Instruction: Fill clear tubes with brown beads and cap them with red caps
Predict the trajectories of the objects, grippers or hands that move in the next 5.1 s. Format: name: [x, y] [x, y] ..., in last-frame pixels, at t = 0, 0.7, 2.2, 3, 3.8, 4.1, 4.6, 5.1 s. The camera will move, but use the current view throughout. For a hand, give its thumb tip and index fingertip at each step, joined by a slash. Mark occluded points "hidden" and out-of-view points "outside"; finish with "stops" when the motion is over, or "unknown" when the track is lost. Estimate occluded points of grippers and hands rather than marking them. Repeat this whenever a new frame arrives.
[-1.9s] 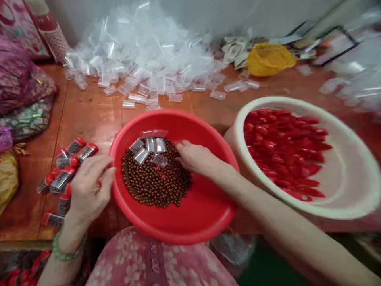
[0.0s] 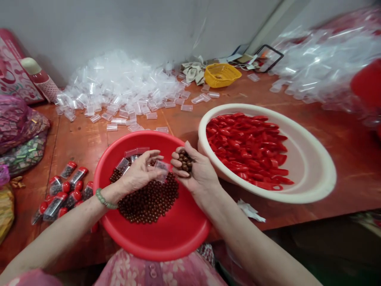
clear plastic tube: [161, 169] hidden [139, 183] [139, 181] [140, 181] [140, 178] [136, 181] [138, 183]
handful of brown beads: [185, 161] [164, 167] [157, 187] hidden hidden hidden hidden hidden
right hand: [182, 140]/[180, 152] [161, 147]/[159, 155] [148, 192]/[151, 194] [146, 201]/[133, 177] [144, 186]/[147, 182] [147, 189]/[154, 186] unknown

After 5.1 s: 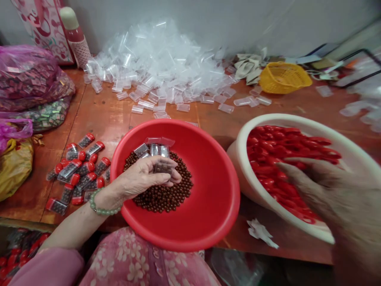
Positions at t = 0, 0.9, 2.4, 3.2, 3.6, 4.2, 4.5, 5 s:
clear plastic tube: [164, 168] [160, 170] [157, 177] [151, 177] [150, 177] [145, 172] [141, 172] [149, 189]
red plastic cap: hidden [192, 173] [175, 180] [156, 170] [153, 170] [146, 166] [142, 168] [151, 180]
left hand: [176, 177]/[176, 167] [183, 181]/[177, 175] [184, 186]/[181, 182] [189, 196]/[176, 197] [184, 195]/[170, 195] [182, 189]/[172, 189] [180, 192]/[167, 189] [155, 165]/[165, 182]
right hand: [267, 162]/[272, 164] [198, 175]/[199, 168] [182, 186]/[181, 179] [169, 176]/[166, 170] [165, 176]/[164, 175] [146, 200]/[151, 162] [150, 191]/[149, 164] [146, 198]/[147, 172]

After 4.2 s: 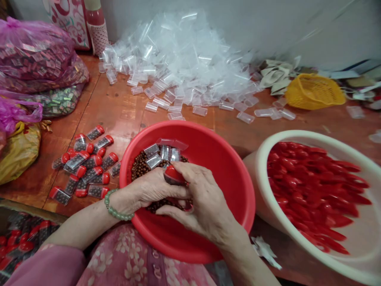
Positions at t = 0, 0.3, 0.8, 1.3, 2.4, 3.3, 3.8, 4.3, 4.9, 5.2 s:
clear plastic tube: [173, 178] [171, 179] [159, 197] hidden [87, 164] stops
clear plastic tube: hidden hidden hidden hidden [185, 173] [182, 181] [182, 176] [175, 181] [164, 189] [157, 193]
red plastic cap: [173, 172] [171, 173] [162, 186] hidden [87, 156] stops
left hand: [203, 199]/[189, 196] [202, 203]/[183, 196] [174, 168]/[181, 187] [87, 156]/[94, 149] [149, 171]/[151, 163] [149, 172]/[152, 169] [149, 172]/[151, 170] [150, 173]/[152, 169] [150, 171]/[152, 171] [151, 183]/[157, 167]
right hand: [158, 203]/[170, 165] [163, 195]/[168, 167] [159, 201]/[165, 175] [186, 161]/[184, 158] [185, 170]/[182, 165] [191, 177]/[183, 171] [185, 180]/[176, 181] [192, 177]/[189, 184] [160, 208]/[155, 205] [157, 200]/[149, 188]

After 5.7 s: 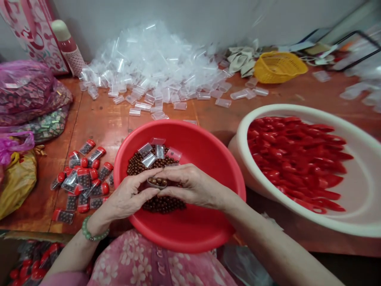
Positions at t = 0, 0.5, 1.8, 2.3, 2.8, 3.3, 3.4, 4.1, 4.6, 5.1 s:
clear plastic tube: [157, 183] [153, 182] [146, 165] [145, 163] [145, 165] [142, 167] [142, 167] [140, 179] [150, 187] [157, 188]
red plastic cap: hidden hidden hidden hidden [212, 152] [169, 162] [161, 170] [161, 198] [163, 188] [164, 178]
left hand: [159, 189]/[167, 169] [157, 187]/[163, 184] [158, 176]/[154, 159] [156, 174]/[153, 158] [157, 174]/[155, 159] [158, 171]/[152, 166] [159, 170]/[150, 167] [160, 183]/[157, 181] [164, 193]/[165, 190] [179, 197]/[173, 199]

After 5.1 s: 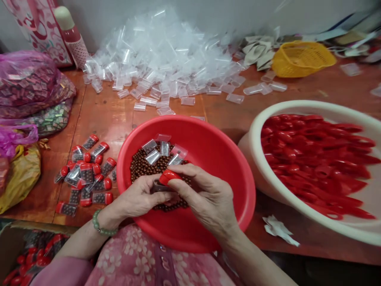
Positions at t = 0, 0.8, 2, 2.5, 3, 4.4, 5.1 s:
clear plastic tube: [161, 186] [160, 178] [157, 200] [147, 214] [70, 178] [61, 185] [61, 185]
red plastic cap: [169, 176] [160, 170] [157, 185] [146, 204] [66, 169] [58, 179] [58, 179]
left hand: [184, 196]/[177, 198] [169, 185]/[165, 197] [138, 168]/[166, 210] [146, 193]/[159, 193] [72, 180]/[77, 171] [139, 183]/[144, 181] [137, 182]/[143, 178]
right hand: [171, 180]/[167, 173] [149, 195]/[155, 164] [145, 209]/[147, 180] [147, 222]/[142, 196] [181, 168]/[185, 159] [196, 179]/[194, 186] [155, 199]/[148, 193]

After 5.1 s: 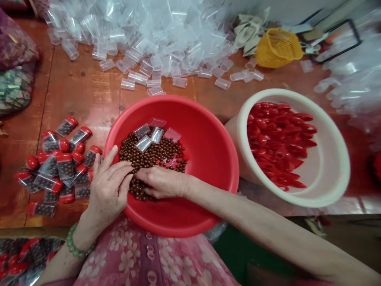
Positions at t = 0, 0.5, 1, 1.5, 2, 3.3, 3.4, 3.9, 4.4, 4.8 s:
clear plastic tube: hidden [153, 179] [158, 184] [151, 178] [148, 172] [147, 159] [146, 159] [139, 157] [142, 159] [138, 158]
red plastic cap: hidden hidden hidden hidden hidden [176, 142] [177, 141] [184, 159] [161, 169] [162, 170]
left hand: [129, 175]/[135, 170] [151, 189]/[155, 159] [158, 190]/[169, 172] [154, 186]/[161, 182] [153, 180]/[158, 173] [160, 177]/[155, 156] [161, 177]/[155, 156] [160, 167]/[153, 156] [164, 168]/[154, 158] [158, 160]/[151, 155]
right hand: [146, 189]/[138, 183] [154, 193]/[143, 181] [162, 196]/[153, 180] [156, 192]/[165, 182] [157, 185]/[169, 174] [180, 155]/[176, 147] [183, 153]/[178, 145] [181, 170]/[181, 158] [162, 187]/[165, 184] [166, 182]/[163, 172]

